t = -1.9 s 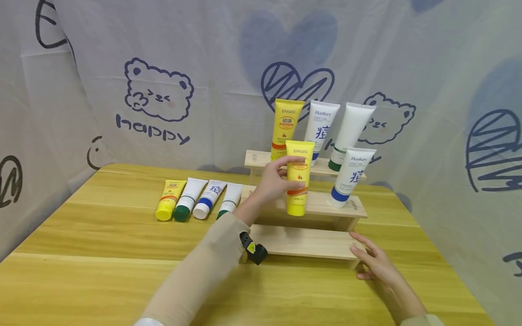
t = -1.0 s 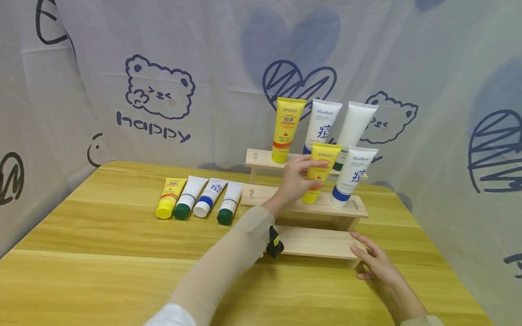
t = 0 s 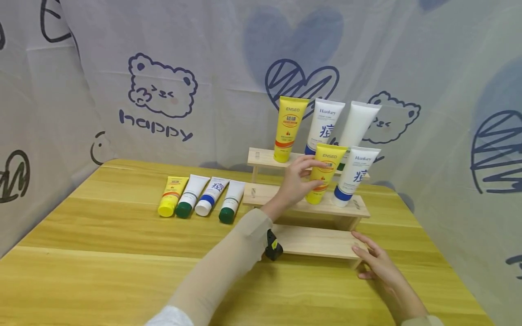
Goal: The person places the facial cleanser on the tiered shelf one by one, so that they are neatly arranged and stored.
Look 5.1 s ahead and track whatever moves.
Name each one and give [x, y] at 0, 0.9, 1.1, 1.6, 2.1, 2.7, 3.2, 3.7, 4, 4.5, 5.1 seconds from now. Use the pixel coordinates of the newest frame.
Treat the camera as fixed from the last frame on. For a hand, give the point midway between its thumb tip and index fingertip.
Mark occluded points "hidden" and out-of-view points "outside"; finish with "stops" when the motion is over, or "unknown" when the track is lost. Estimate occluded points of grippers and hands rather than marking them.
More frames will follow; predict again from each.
left hand: [319, 174] [291, 179] [282, 181] [257, 181] [230, 182] [198, 185] [179, 190] [176, 190] [176, 191] [179, 195] [174, 196]

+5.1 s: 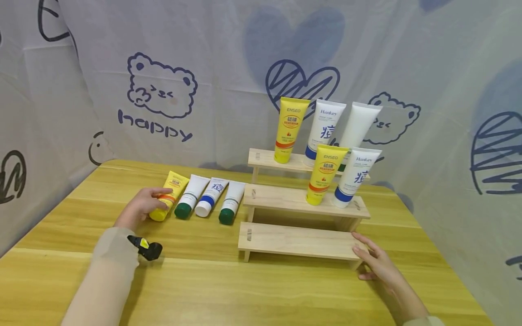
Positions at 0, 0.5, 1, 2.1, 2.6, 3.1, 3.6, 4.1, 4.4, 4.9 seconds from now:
yellow cleanser tube: [168, 196] [171, 186] [186, 179] [229, 168] [250, 163] [266, 165] [281, 165] [288, 170] stops
left hand: [174, 197] [178, 190] [191, 186] [235, 179] [254, 174] [269, 174] [281, 177] [286, 183] [282, 185] [267, 184]

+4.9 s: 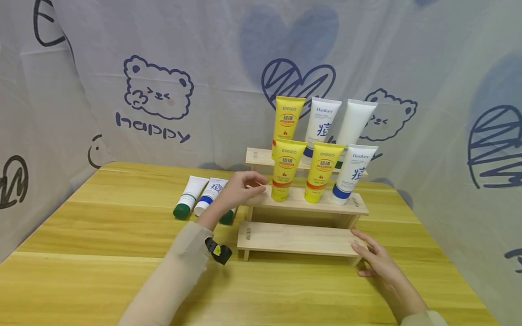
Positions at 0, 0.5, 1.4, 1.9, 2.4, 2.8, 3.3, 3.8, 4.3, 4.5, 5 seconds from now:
white tube with green cap: [189, 197] [189, 197] [189, 197] [189, 197] [189, 196] [189, 196] [189, 196] [185, 192] [185, 189] [186, 187] [188, 184]
left hand: [265, 183] [242, 181] [197, 182] [193, 188] [194, 190] [196, 192] [196, 193] [190, 189] [189, 186] [189, 186] [193, 187]

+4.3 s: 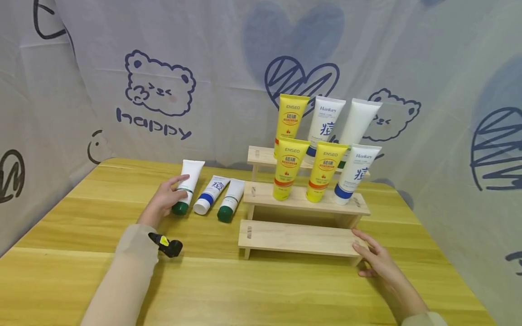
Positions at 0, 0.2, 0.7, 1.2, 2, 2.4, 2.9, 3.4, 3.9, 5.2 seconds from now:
white tube with green cap: [187, 187] [188, 185] [189, 182] [205, 175] [220, 177] [235, 181] [253, 186] [277, 194] [301, 204] [352, 213]
left hand: [190, 184] [190, 183] [194, 185] [209, 175] [226, 181] [238, 189] [254, 194] [276, 200] [299, 210] [343, 222]

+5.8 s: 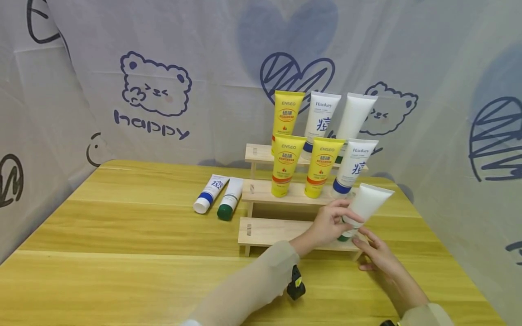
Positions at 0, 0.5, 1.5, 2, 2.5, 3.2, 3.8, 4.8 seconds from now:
left hand: [350, 220] [347, 222] [327, 205] [316, 216] [298, 215] [268, 210] [241, 201] [216, 187]

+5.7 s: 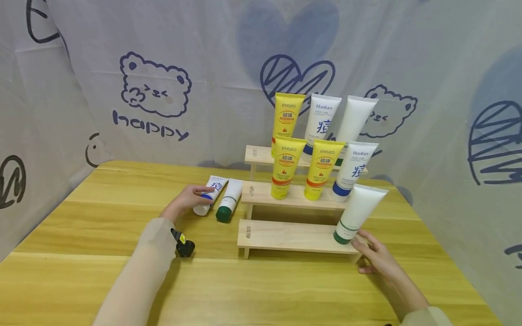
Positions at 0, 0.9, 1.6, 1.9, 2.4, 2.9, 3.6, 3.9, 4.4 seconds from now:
white tube with blue band: [210, 195] [209, 195] [204, 190] [201, 183] [203, 178] [211, 177] [223, 183] [231, 188] [251, 197]
left hand: [214, 193] [215, 195] [211, 193] [210, 188] [211, 179] [216, 173] [227, 184] [236, 191] [254, 197]

